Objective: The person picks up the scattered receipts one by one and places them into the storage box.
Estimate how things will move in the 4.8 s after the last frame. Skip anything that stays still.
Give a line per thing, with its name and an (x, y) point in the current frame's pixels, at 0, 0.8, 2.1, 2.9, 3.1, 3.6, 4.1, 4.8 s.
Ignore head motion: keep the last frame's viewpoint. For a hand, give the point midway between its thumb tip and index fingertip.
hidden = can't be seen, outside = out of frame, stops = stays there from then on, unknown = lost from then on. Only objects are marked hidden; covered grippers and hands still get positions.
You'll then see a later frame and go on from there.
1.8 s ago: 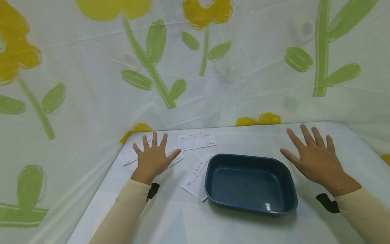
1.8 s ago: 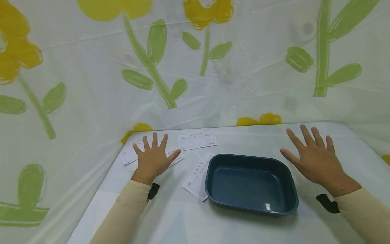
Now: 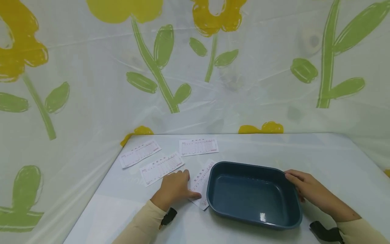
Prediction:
white receipt with red print: (200, 183) (201, 182) (202, 182) (198, 178) (198, 177) (198, 170) (199, 161) (200, 152)
left hand: (192, 191) (193, 192) (198, 184) (189, 175) (187, 172) (184, 165) (184, 159) (183, 153)

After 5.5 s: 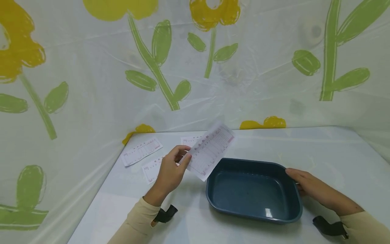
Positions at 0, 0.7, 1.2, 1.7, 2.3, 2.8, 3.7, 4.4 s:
white receipt with red print: (210, 151) (237, 173) (246, 179) (244, 188) (242, 187) (241, 188) (243, 194) (245, 195)
left hand: (191, 153) (214, 165) (226, 170) (229, 176) (225, 175) (223, 175) stops

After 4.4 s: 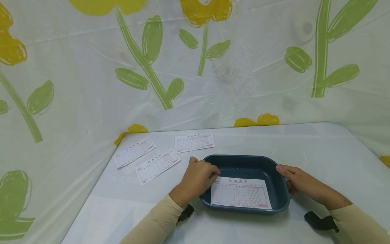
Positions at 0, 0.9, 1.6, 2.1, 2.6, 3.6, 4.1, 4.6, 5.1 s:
white receipt with red print: (240, 193) (247, 199) stops
left hand: (217, 176) (189, 155) (161, 161) (149, 164) (145, 169) (142, 169) (140, 167) (140, 162) (140, 157)

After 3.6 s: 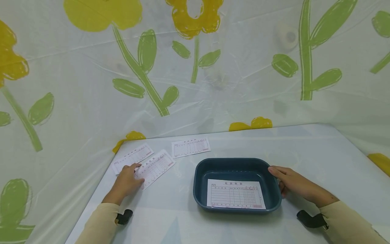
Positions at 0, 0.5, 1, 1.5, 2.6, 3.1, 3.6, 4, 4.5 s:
white receipt with red print: (155, 168) (154, 169) (152, 166) (151, 163) (170, 162) (194, 167) (212, 169) (219, 172) (228, 176)
left hand: (139, 174) (138, 172) (138, 167) (137, 163) (161, 159) (181, 161) (196, 164) (204, 165) (212, 168)

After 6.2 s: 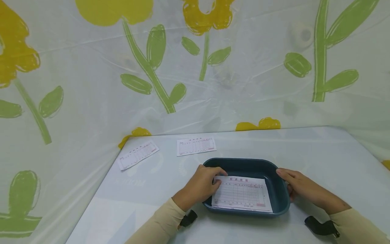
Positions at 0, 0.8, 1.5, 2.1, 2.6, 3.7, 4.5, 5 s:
left hand: (223, 180) (223, 184) (221, 185) (220, 184) (223, 181) (212, 164) (194, 146) (187, 142)

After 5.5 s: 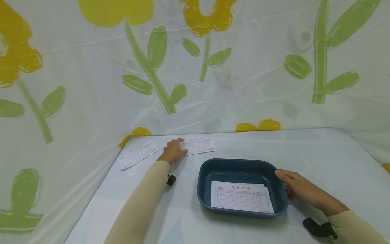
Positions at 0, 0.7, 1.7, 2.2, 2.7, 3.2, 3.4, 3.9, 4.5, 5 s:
white receipt with red print: (197, 146) (197, 145) (198, 146) (196, 146) (190, 146) (193, 147) (195, 146) (199, 145) (209, 154) (217, 161)
left hand: (184, 146) (183, 145) (181, 145) (177, 146) (174, 144) (175, 146) (176, 145) (179, 145) (189, 150) (196, 155)

